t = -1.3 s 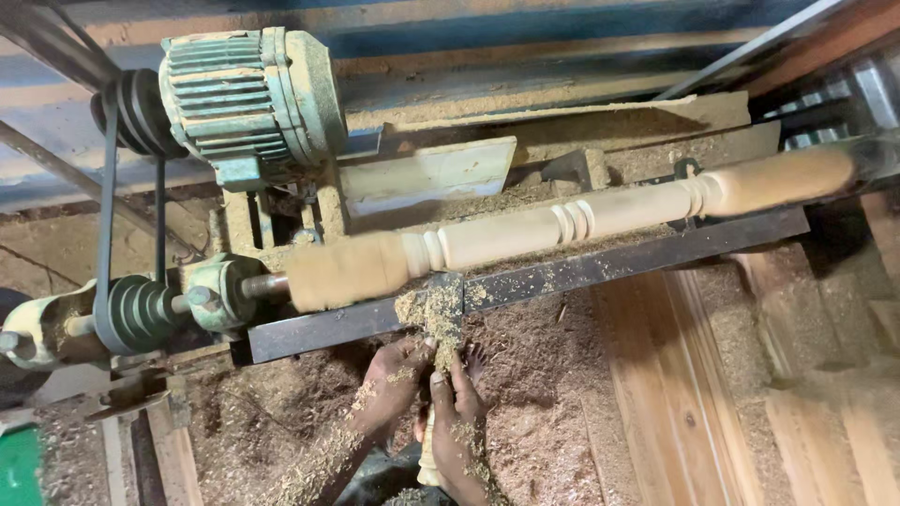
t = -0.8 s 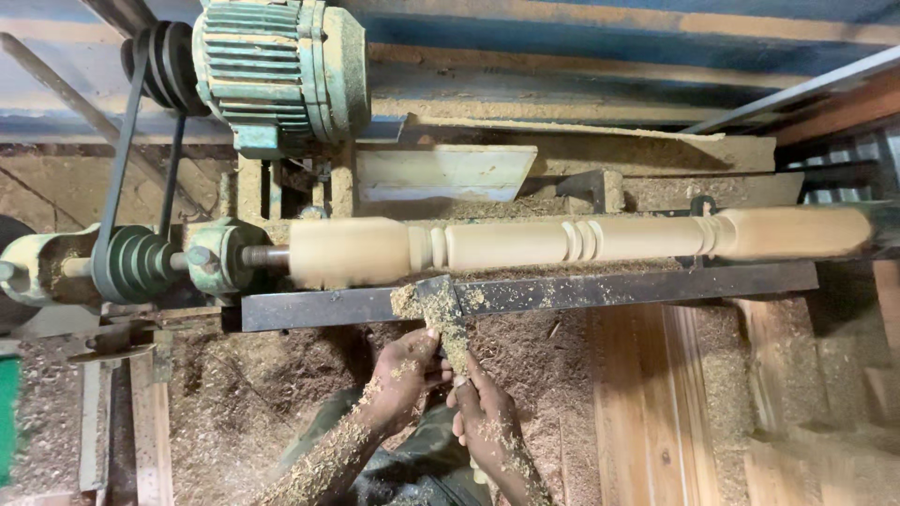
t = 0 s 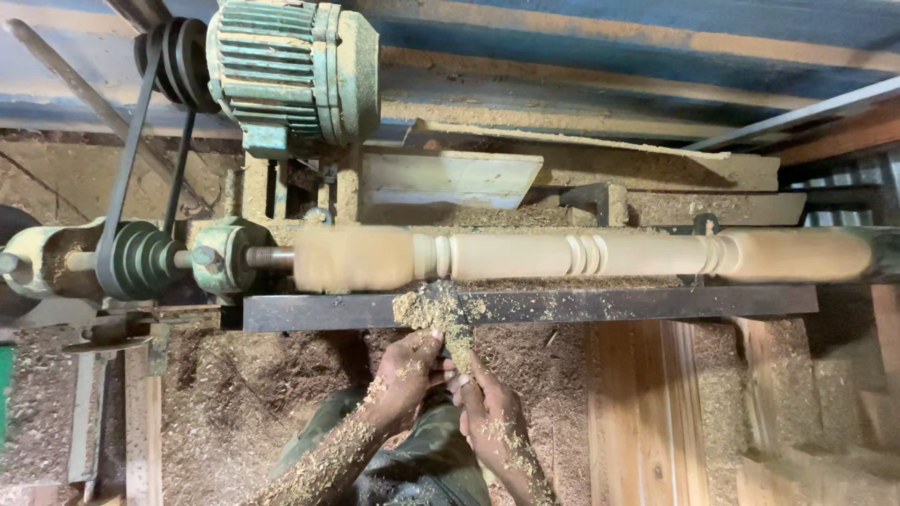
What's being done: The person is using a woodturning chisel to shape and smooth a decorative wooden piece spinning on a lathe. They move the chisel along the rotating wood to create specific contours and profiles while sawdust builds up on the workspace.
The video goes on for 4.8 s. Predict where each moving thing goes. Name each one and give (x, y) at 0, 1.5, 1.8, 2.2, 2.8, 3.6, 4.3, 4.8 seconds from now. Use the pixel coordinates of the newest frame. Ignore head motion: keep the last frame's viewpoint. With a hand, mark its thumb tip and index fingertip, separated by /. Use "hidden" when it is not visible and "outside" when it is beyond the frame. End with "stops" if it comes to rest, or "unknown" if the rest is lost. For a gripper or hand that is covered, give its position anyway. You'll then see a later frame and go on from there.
flat woodturning chisel with wooden handle: (460, 363) (454, 381) (462, 376) (470, 375) (459, 384) (458, 378) (473, 377) (456, 379)
left hand: (437, 333)/(446, 349) (454, 347)/(456, 364) (452, 348)/(459, 369) (455, 340)/(476, 362) (448, 343)/(457, 368) (451, 345)/(457, 347) (458, 367)/(471, 376) (436, 370)/(453, 377)
right hand: (465, 383)/(472, 350) (459, 395)/(470, 382) (464, 404)/(442, 407) (461, 398)/(436, 419) (455, 396)/(426, 395) (456, 388)/(454, 372) (469, 395)/(468, 385) (460, 389)/(435, 396)

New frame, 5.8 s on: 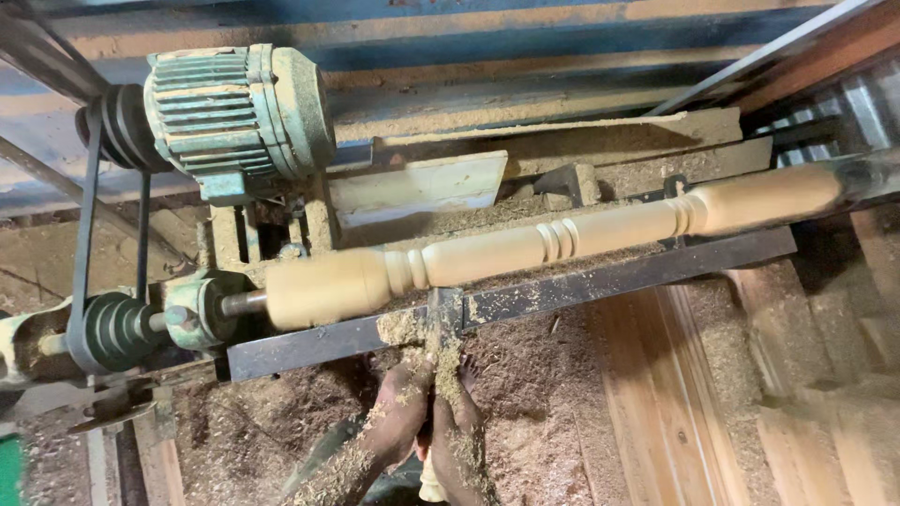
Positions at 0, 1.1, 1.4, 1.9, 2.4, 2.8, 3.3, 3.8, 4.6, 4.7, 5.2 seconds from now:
flat woodturning chisel with wooden handle: (443, 382) (564, 361) (572, 350) (596, 348) (617, 340) (646, 335) (618, 334) (662, 328) (681, 298) (682, 296) (664, 313)
left hand: (426, 365)/(426, 367) (572, 342)/(557, 335) (590, 323)/(587, 332) (588, 347)/(573, 346) (607, 340)/(586, 342) (638, 316)/(638, 334) (627, 309)/(607, 315) (643, 294)/(605, 309) (643, 282)/(637, 298) (641, 283)/(621, 297) (643, 278)/(649, 299)
right hand: (440, 396)/(436, 376) (550, 380)/(522, 401) (566, 379)/(535, 389) (592, 369)/(558, 380) (620, 360)/(591, 377) (654, 348)/(634, 332) (608, 351)/(608, 356) (664, 345)/(664, 343) (688, 310)/(691, 314) (689, 308)/(693, 311) (661, 332)/(663, 341)

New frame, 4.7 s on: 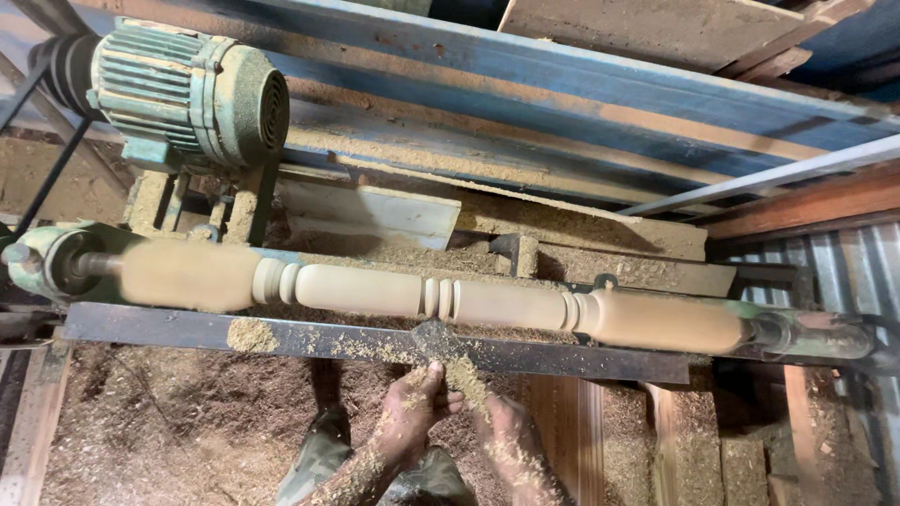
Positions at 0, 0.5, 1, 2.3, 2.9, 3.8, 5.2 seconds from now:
flat woodturning chisel with wooden handle: (475, 395) (451, 408) (443, 420) (416, 419) (415, 416) (439, 413) (489, 423)
left hand: (431, 370)/(420, 377) (425, 366)/(430, 388) (410, 382)/(427, 400) (388, 386)/(383, 405) (388, 378)/(396, 402) (401, 383)/(412, 400) (457, 386)/(466, 414)
right hand: (479, 410)/(481, 415) (453, 427)/(454, 437) (449, 429)/(455, 425) (418, 434)/(424, 435) (418, 437)/(430, 422) (445, 432)/(448, 404) (493, 439)/(503, 414)

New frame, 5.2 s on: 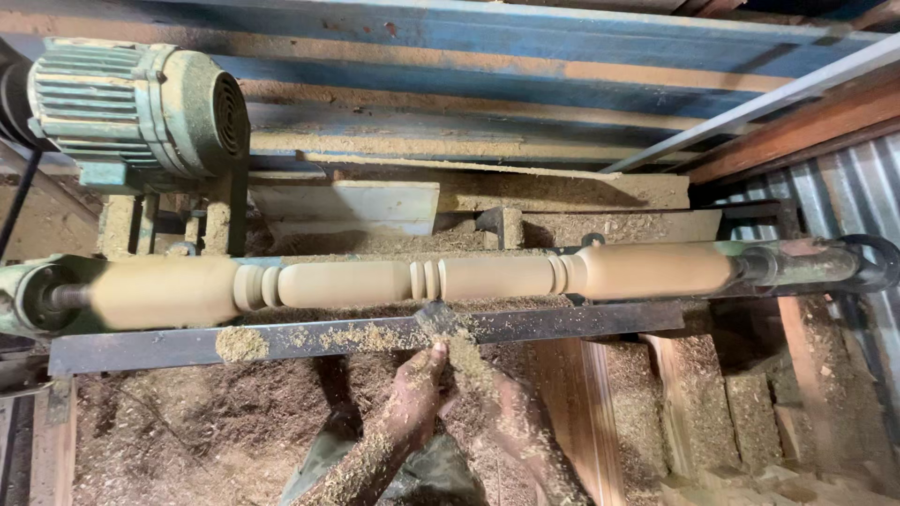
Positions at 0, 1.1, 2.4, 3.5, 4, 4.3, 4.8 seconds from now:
flat woodturning chisel with wooden handle: (478, 379) (446, 378) (434, 375) (407, 372) (386, 385) (402, 386) (426, 394)
left hand: (438, 343)/(450, 369) (415, 347)/(423, 336) (415, 334)/(427, 361) (389, 329)/(388, 364) (379, 356)/(381, 334) (390, 363)/(392, 342) (414, 384)/(413, 357)
right hand: (488, 398)/(495, 373) (442, 396)/(466, 382) (425, 399)/(447, 390) (401, 407)/(382, 398) (394, 400)/(367, 410) (402, 397)/(373, 404) (444, 409)/(421, 415)

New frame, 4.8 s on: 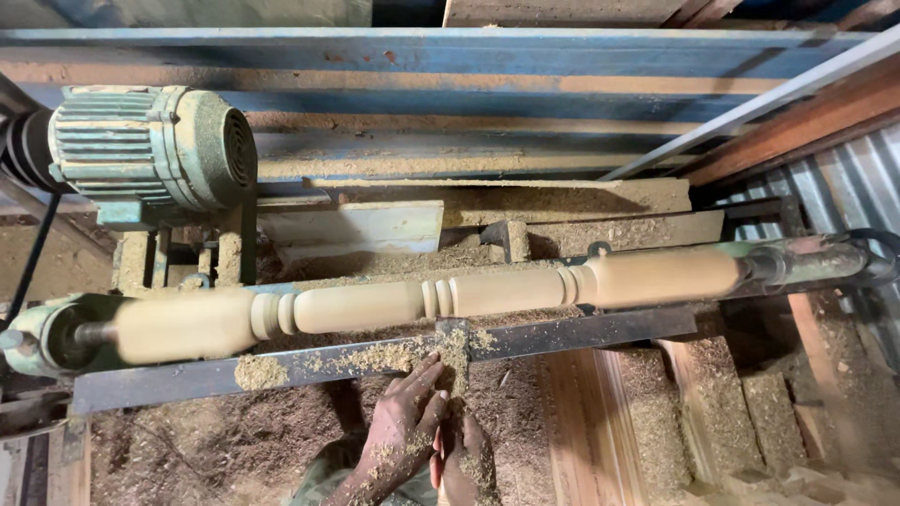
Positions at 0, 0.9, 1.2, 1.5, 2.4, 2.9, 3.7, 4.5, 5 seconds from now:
flat woodturning chisel with wooden handle: (450, 402) (464, 400) (477, 396) (484, 393) (472, 402) (481, 402) (494, 399) (483, 401) (468, 400)
left hand: (439, 392)/(436, 365) (456, 400)/(463, 362) (458, 401)/(464, 360) (452, 407)/(465, 358) (449, 400)/(463, 372) (447, 398)/(461, 373) (464, 381)/(487, 378) (458, 374)/(482, 372) (458, 419)/(470, 364)
right hand: (467, 418)/(445, 425) (461, 407)/(449, 409) (476, 430)/(450, 434) (475, 421)/(463, 454) (436, 431)/(443, 423) (470, 428)/(451, 420) (488, 421)/(472, 448) (455, 440)/(473, 415) (445, 431)/(455, 423)

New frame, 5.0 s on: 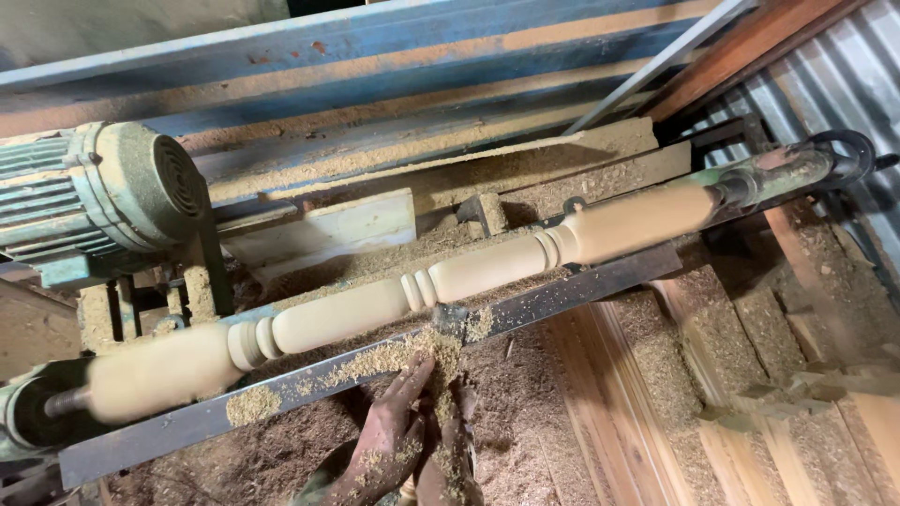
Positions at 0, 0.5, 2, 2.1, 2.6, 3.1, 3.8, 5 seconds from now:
flat woodturning chisel with wooden handle: (439, 391) (440, 388) (441, 402) (431, 402) (413, 393) (406, 395) (385, 405) (413, 387)
left hand: (421, 416)/(424, 357) (426, 407)/(429, 358) (402, 416)/(406, 387) (382, 402)/(391, 393) (360, 380)/(373, 393) (355, 378)/(370, 394) (339, 376)/(347, 399) (386, 392)/(387, 355)
right hand: (427, 423)/(437, 413) (435, 414)/(428, 425) (451, 419)/(460, 396) (445, 419)/(450, 392) (418, 410)/(420, 395) (411, 414)/(423, 404) (386, 420)/(402, 407) (411, 413)/(408, 433)

